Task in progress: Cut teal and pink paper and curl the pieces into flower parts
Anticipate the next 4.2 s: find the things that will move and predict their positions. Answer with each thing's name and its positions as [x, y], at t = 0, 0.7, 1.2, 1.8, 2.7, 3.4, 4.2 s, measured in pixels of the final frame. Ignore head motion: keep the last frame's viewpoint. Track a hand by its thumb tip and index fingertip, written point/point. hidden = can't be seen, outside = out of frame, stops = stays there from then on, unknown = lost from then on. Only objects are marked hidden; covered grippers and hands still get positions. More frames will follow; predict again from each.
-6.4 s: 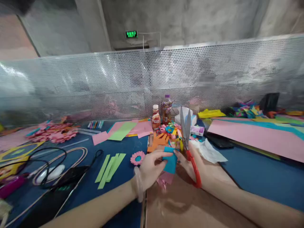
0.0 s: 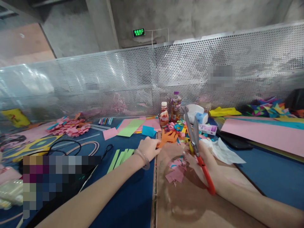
red and yellow scissors: hidden [196, 150] [192, 150] [191, 152] [189, 153] [188, 153] [186, 153]
orange paper offcut: [162, 141] [155, 129] [149, 126] [148, 134] stops
left hand: [161, 149]/[162, 143] [153, 131]/[153, 131] [146, 128]/[144, 127] [142, 132]/[136, 128] [144, 130]/[141, 130] [146, 132]/[143, 130] [146, 133]/[143, 129]

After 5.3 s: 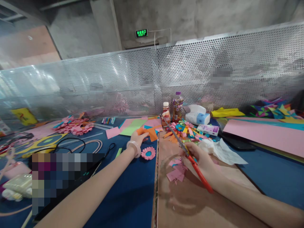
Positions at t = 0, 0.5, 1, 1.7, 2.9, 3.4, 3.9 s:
orange paper offcut: [150, 132] [150, 133] [150, 133] [147, 124] [153, 120] [150, 120] [148, 119]
left hand: [149, 133]/[146, 130] [150, 133]/[147, 129] [150, 133]/[147, 129] [147, 126]/[144, 124] [148, 122]/[146, 119] [144, 118]/[144, 115] [141, 117]/[141, 114]

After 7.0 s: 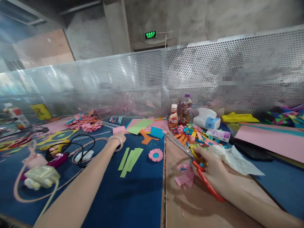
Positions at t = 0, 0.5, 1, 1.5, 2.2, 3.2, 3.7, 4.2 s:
red and yellow scissors: [191, 156] [191, 157] [191, 157] [191, 157] [185, 153] stops
narrow teal paper strip: hidden hidden [122, 133] [122, 132] [134, 121] [205, 217] [198, 210] [192, 204]
right hand: [195, 166]/[190, 154] [193, 165]/[190, 153] [194, 166]/[190, 152] [193, 166]/[190, 153] [191, 163]/[191, 151] [198, 164]/[194, 166] [198, 179]/[192, 178] [191, 204]/[180, 197]

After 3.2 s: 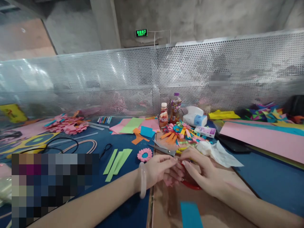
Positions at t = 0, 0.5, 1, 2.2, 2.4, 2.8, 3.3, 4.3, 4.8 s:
narrow teal paper strip: [191, 215] [184, 209] [178, 204] [181, 154] [180, 155] [180, 151] [185, 153] [184, 152] [181, 152]
left hand: [178, 159]/[182, 170] [176, 158]/[179, 168] [174, 155]/[177, 163] [171, 150]/[169, 143] [169, 146]/[171, 147] [176, 153]/[178, 154] [179, 158]/[182, 155] [179, 157]/[178, 154] [177, 157]/[178, 154]
right hand: [185, 162]/[181, 165] [185, 178]/[179, 177] [177, 205]/[166, 198] [179, 162]/[176, 162] [182, 159]/[176, 162] [181, 162]/[176, 162] [181, 161]/[184, 145] [181, 156]/[180, 155] [180, 159]/[179, 161]

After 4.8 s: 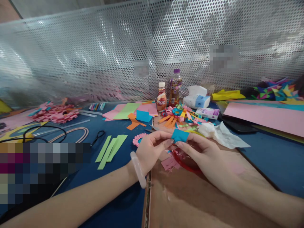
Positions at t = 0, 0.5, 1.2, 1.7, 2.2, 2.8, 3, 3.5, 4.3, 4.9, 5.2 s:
left hand: [176, 141]/[177, 138] [177, 144]/[180, 138] [178, 146]/[178, 133] [180, 147]/[183, 138] [180, 148]/[181, 141] [182, 148]/[179, 139] [182, 147]/[177, 136] [184, 154]/[181, 148] [177, 141]/[175, 141] [175, 140]/[174, 140] [175, 139]/[173, 140]
right hand: [179, 143]/[178, 145] [180, 141]/[179, 143] [179, 142]/[180, 146] [180, 141]/[182, 147] [180, 140]/[186, 149] [181, 139]/[189, 150] [181, 139]/[189, 150] [182, 138]/[191, 150] [181, 140]/[180, 145] [180, 142]/[182, 147] [180, 142]/[179, 144]

